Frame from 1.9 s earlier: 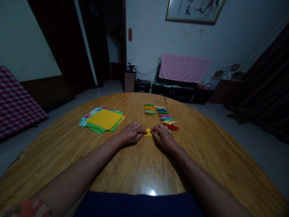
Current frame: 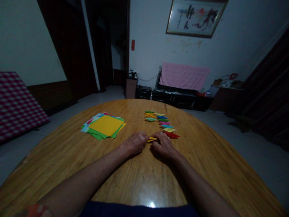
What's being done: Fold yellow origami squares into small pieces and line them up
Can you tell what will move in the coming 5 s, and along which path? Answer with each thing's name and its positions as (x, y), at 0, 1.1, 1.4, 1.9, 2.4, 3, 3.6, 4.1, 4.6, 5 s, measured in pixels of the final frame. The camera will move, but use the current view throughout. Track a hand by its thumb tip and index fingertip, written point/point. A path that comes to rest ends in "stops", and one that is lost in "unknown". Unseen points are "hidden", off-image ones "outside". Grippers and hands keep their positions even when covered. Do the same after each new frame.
small folded yellow origami paper: (152, 139) (151, 132) (149, 132) (146, 133) (147, 137) (148, 142) stops
left hand: (146, 141)/(147, 141) (145, 136)/(147, 136) (144, 136)/(147, 133) (143, 135)/(146, 135) (144, 138)/(146, 137) (143, 142)/(145, 142) (142, 144)/(145, 144) (143, 145)/(146, 146) (144, 147)/(146, 151) (146, 146)/(147, 148)
right hand: (155, 142)/(151, 139) (149, 135)/(148, 130) (147, 135)/(147, 129) (148, 137)/(146, 131) (149, 139)/(147, 138) (154, 145)/(149, 141) (156, 147)/(148, 144) (155, 147)/(148, 144) (156, 146)/(149, 143) (156, 144)/(149, 143)

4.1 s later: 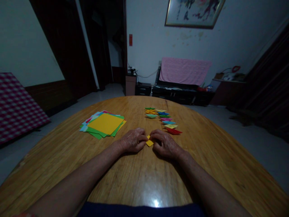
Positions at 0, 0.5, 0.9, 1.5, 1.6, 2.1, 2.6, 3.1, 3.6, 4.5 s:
left hand: (144, 142)/(147, 143) (146, 144)/(147, 148) (147, 143)/(148, 146) (149, 143)/(148, 143) (149, 143)/(148, 142) (150, 143)/(150, 145) (150, 143)/(150, 144) (149, 143)/(150, 143) (149, 143)/(150, 143) (146, 144)/(152, 141)
right hand: (157, 144)/(149, 141) (158, 143)/(150, 140) (158, 141)/(151, 140) (153, 137)/(152, 139) (152, 137)/(151, 138) (152, 138)/(149, 139) (152, 138)/(149, 139) (153, 139)/(148, 137) (153, 139)/(149, 136) (155, 146)/(149, 142)

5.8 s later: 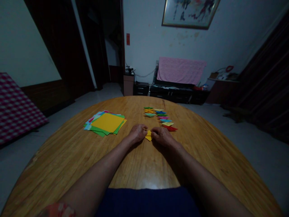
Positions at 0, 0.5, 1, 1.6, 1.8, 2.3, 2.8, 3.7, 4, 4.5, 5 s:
left hand: (146, 132)/(147, 128) (145, 133)/(147, 132) (144, 133)/(147, 133) (145, 133)/(146, 131) (145, 133)/(148, 130) (141, 135)/(142, 136) (143, 136)/(145, 138) (145, 137)/(151, 136) stops
right hand: (153, 133)/(150, 134) (152, 132)/(150, 134) (152, 132)/(151, 134) (151, 132)/(151, 133) (152, 132)/(151, 133) (152, 132)/(151, 134) (152, 133)/(151, 135) (153, 136)/(151, 136) (157, 133)/(154, 134) (156, 136)/(156, 139) (157, 138)/(155, 138)

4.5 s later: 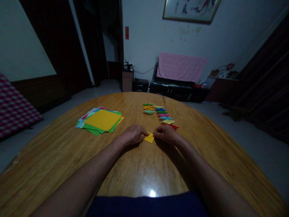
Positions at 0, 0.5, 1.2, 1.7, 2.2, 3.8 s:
small folded yellow origami paper: (149, 137) (149, 138) (148, 138) (148, 138) (148, 138) (151, 122)
left hand: (144, 136)/(150, 136) (145, 136)/(150, 137) (143, 136)/(149, 136) (144, 136)/(148, 135) (146, 136)/(147, 133) (149, 126)/(148, 123)
right hand: (156, 134)/(155, 138) (157, 137)/(155, 137) (149, 138)/(153, 138) (150, 136)/(154, 137) (150, 136)/(153, 137) (152, 125)/(151, 126)

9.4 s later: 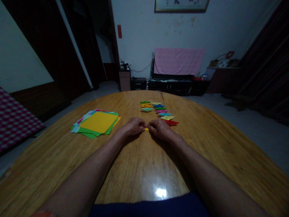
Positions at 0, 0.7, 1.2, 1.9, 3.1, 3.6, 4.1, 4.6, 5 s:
small folded yellow origami paper: (147, 129) (149, 129) (149, 128) (149, 130) (153, 130) (149, 130) (148, 126) (149, 120) (149, 120)
left hand: (144, 130)/(146, 129) (144, 130)/(145, 131) (147, 130)/(146, 131) (149, 130)/(147, 128) (151, 133)/(145, 129) (148, 132)/(147, 129) (145, 129)/(146, 127) (151, 123)/(149, 121) (149, 123)/(150, 121)
right hand: (150, 127)/(149, 130) (153, 127)/(148, 129) (154, 129)/(149, 128) (154, 130)/(154, 134) (159, 132)/(150, 133) (155, 133)/(152, 132) (151, 128)/(150, 125) (149, 121)/(148, 119) (149, 121)/(148, 118)

